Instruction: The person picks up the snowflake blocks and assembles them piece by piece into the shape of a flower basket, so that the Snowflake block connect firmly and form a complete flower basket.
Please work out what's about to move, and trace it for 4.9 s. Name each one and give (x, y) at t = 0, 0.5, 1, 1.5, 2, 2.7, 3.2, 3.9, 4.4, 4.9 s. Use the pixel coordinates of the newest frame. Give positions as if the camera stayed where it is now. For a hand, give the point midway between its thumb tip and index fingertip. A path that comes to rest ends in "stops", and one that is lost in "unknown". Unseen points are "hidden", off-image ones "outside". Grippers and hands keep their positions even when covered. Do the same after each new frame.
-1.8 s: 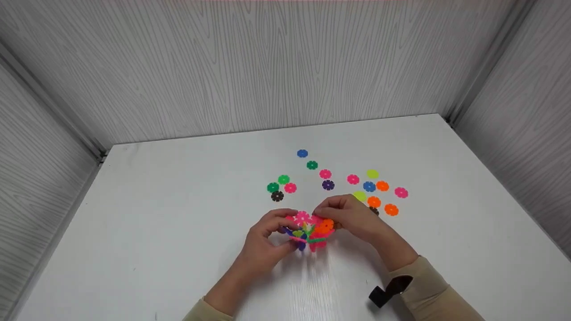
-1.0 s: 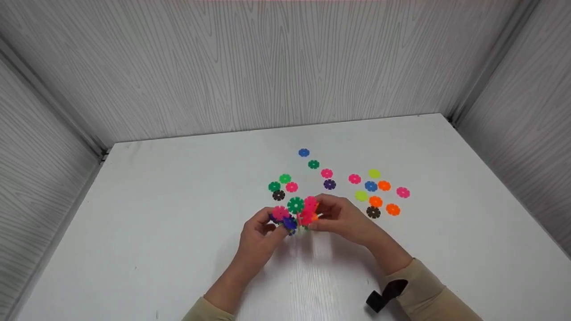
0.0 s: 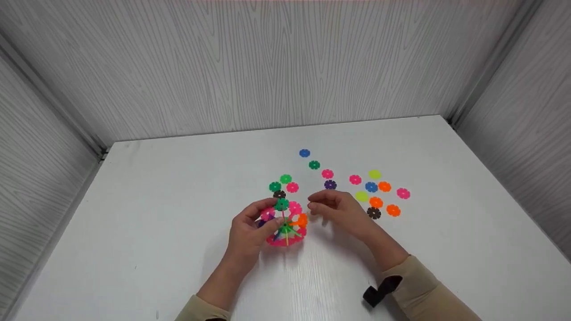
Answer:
multicolored snowflake block basket: (284, 224) (261, 225) (261, 228) (267, 232) (294, 244) (289, 247) (287, 249) (276, 236) stops
brown snowflake block: (279, 194) (279, 194) (278, 197) (289, 212) (312, 204) (292, 222) (290, 225) (277, 212) (273, 210) (272, 209)
left hand: (277, 204) (253, 205) (255, 208) (264, 212) (291, 220) (291, 223) (290, 223) (274, 211) (271, 209) (270, 208)
right hand: (305, 199) (283, 187) (274, 191) (285, 206) (307, 196) (291, 212) (288, 219) (301, 183) (288, 180) (289, 187)

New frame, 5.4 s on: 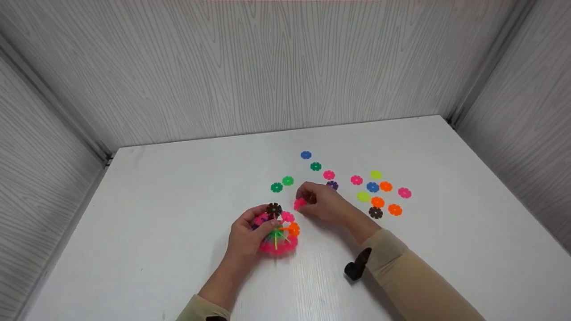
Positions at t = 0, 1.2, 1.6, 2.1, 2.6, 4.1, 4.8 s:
brown snowflake block: (274, 210) (276, 211) (278, 212) (277, 212) (280, 212) (265, 217) (262, 217)
pink snowflake block: (300, 204) (290, 214) (290, 214) (290, 215) (291, 213) (277, 212) (274, 210)
dark green snowflake block: (277, 187) (277, 187) (277, 187) (277, 187) (277, 187) (276, 187) (294, 200)
right hand: (294, 201) (290, 207) (289, 205) (289, 207) (289, 207) (272, 182) (284, 199)

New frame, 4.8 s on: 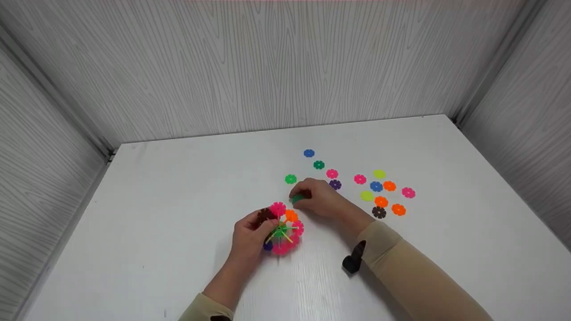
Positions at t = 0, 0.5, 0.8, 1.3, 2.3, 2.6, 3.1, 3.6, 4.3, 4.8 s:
multicolored snowflake block basket: (282, 230) (283, 227) (284, 228) (285, 231) (292, 235) (295, 237) (292, 234) stops
pink snowflake block: (277, 209) (280, 208) (282, 208) (282, 212) (287, 217) (286, 221) (279, 218) stops
dark green snowflake block: (297, 199) (307, 201) (301, 207) (297, 214) (301, 215) (300, 219) (294, 212) stops
light green snowflake block: (291, 179) (291, 179) (291, 179) (291, 179) (291, 179) (291, 179) (291, 179) (291, 179) (306, 201) (315, 210)
left hand: (272, 210) (279, 210) (280, 212) (283, 213) (286, 215) (291, 218) (286, 216) stops
right hand: (287, 197) (302, 195) (299, 202) (293, 208) (298, 208) (297, 206) (293, 172) (285, 174) (300, 196) (311, 205)

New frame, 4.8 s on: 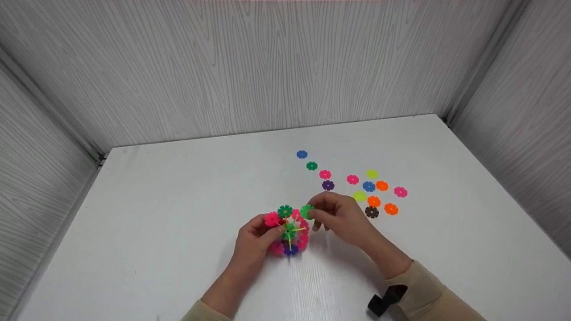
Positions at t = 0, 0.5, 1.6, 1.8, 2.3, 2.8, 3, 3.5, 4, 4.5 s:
multicolored snowflake block basket: (288, 232) (287, 232) (287, 235) (292, 235) (296, 245) (293, 241) (293, 241) (293, 240) (288, 238) (287, 237)
pink snowflake block: (271, 219) (271, 224) (272, 224) (278, 225) hidden hidden hidden hidden (270, 245) hidden
dark green snowflake block: (285, 211) (283, 214) (286, 215) (290, 215) (285, 229) (279, 224) (279, 223) (278, 224) (271, 225) (268, 229)
light green snowflake block: (307, 211) (301, 215) (296, 218) (303, 216) (300, 225) (293, 219) (293, 218) (292, 219) (283, 218) (280, 218)
purple snowflake block: (328, 185) (328, 185) (328, 185) (328, 185) (328, 185) (328, 185) (327, 184) (325, 189) (317, 203) (301, 213)
right hand: (303, 206) (297, 210) (293, 212) (299, 210) (302, 208) (326, 177) (323, 177) (319, 184) (309, 201) (298, 209)

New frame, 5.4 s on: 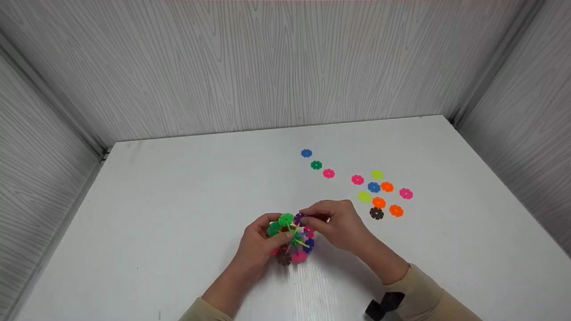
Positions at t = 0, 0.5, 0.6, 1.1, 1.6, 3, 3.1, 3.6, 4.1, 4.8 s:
multicolored snowflake block basket: (292, 239) (295, 238) (301, 239) (300, 248) (298, 243) (297, 242) (297, 241) (292, 238) stops
brown snowflake block: (284, 259) (292, 257) (303, 258) (302, 269) (300, 264) (299, 262) (299, 261) stops
pink snowflake block: hidden (280, 250) (288, 253) (287, 263) (284, 260) (283, 258) stops
light green snowflake block: (285, 219) (288, 220) (289, 222) (286, 232) (281, 229) (281, 228) (280, 227) stops
purple snowflake block: (300, 218) (301, 216) (304, 217) (299, 226) (295, 221) (294, 220) (294, 220) (290, 217) stops
pink snowflake block: (328, 173) (328, 173) (328, 173) (328, 173) (328, 173) (324, 186) (322, 190) (309, 212) (301, 218) (298, 221)
right hand: (296, 212) (298, 209) (300, 209) (299, 213) (325, 166) (318, 181) (316, 184) (304, 207) (298, 213) (293, 215)

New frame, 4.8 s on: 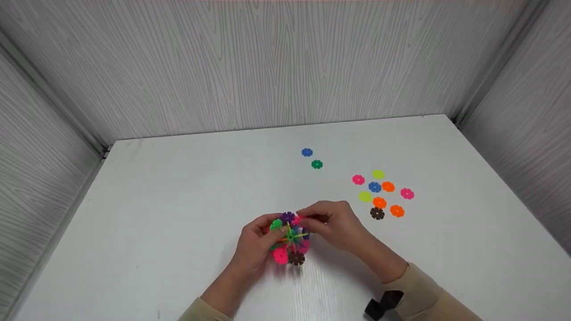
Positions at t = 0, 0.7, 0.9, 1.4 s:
multicolored snowflake block basket: (290, 238) (301, 247) (301, 245) (298, 241)
brown snowflake block: (296, 258) (317, 260) (317, 256) (315, 251)
pink snowflake block: (281, 256) (303, 267) (303, 265) (301, 261)
light green snowflake block: (277, 225) (282, 250) stops
purple snowflake block: (287, 218) (285, 228) (283, 229) (279, 226)
right hand: (294, 215) (297, 216) (300, 207) (316, 159)

